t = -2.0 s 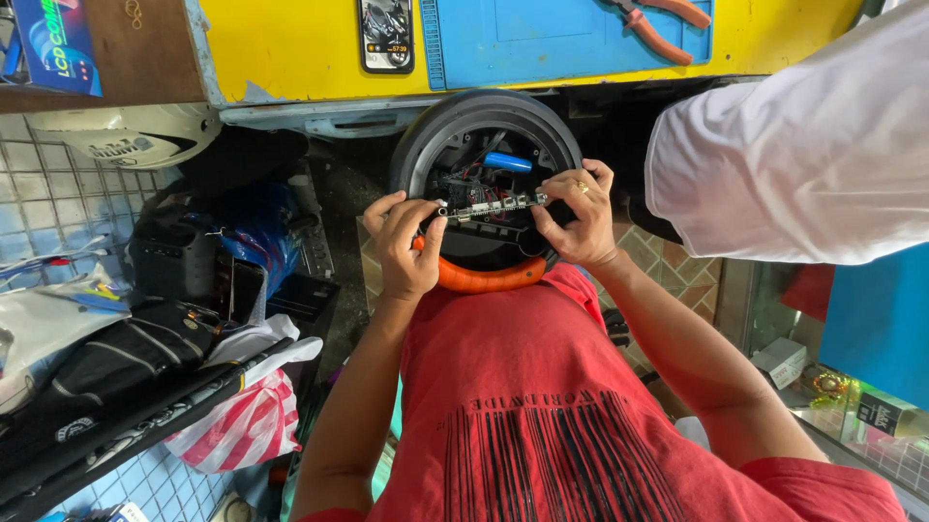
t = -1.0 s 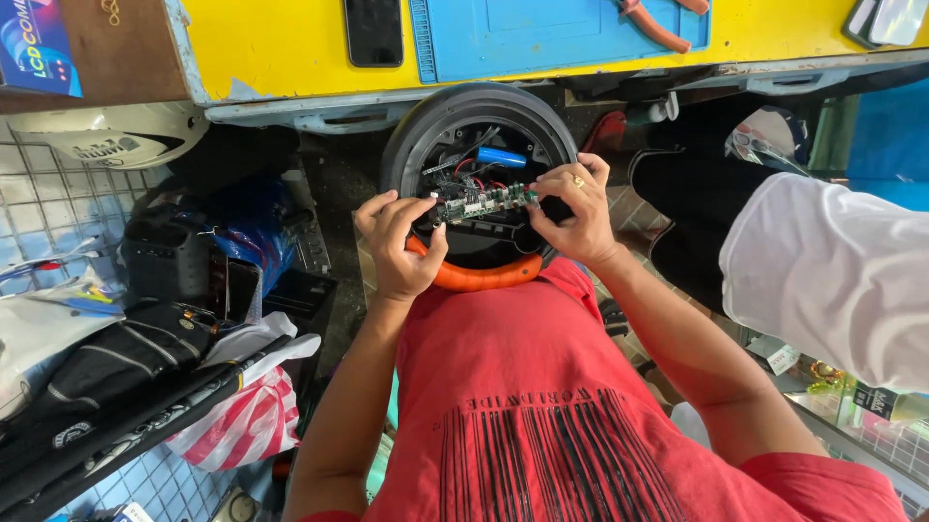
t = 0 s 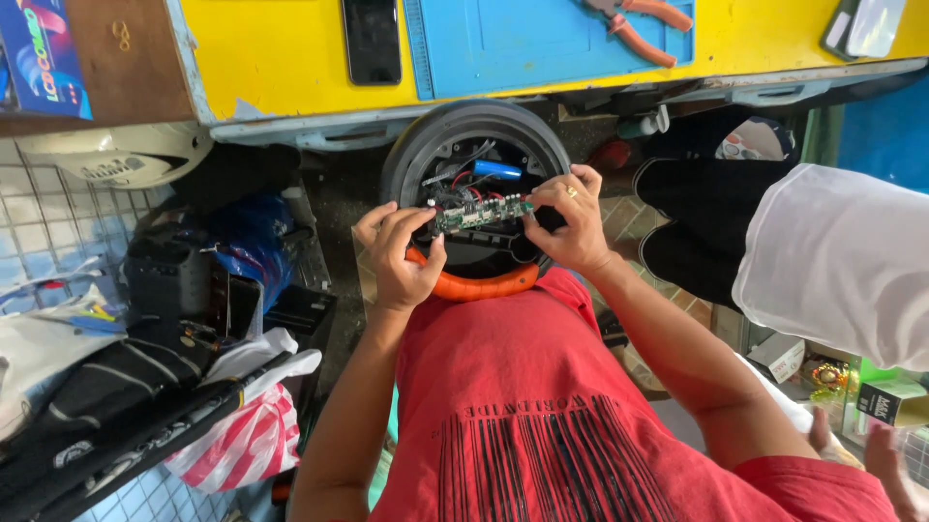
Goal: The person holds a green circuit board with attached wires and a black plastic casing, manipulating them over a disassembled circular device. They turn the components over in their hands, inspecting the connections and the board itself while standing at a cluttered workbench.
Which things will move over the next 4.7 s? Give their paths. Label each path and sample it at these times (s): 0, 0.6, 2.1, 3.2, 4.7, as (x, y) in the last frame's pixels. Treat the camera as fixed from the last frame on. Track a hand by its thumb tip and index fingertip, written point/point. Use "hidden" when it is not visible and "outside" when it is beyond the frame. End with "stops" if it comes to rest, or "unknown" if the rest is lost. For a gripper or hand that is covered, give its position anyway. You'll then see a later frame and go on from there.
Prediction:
left hand: (440, 236)/(434, 216) (448, 237)/(426, 208) (453, 240)/(434, 229) (458, 246)/(437, 229) (464, 242)/(442, 218)

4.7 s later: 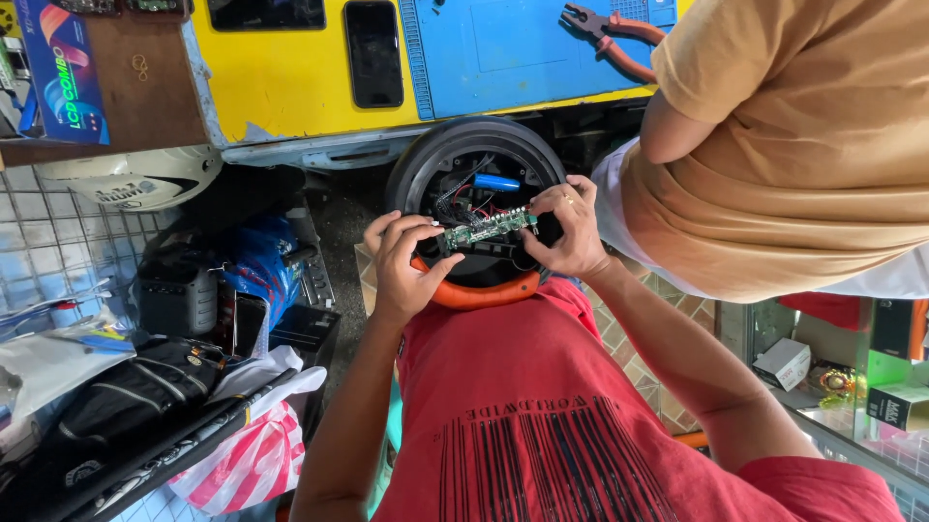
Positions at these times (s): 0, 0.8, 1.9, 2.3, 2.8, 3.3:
right hand: (517, 231)/(535, 215) (517, 229)/(534, 213) (520, 229)/(535, 214) (528, 230)/(535, 207) (642, 133)/(637, 131) (716, 62)/(761, 27)

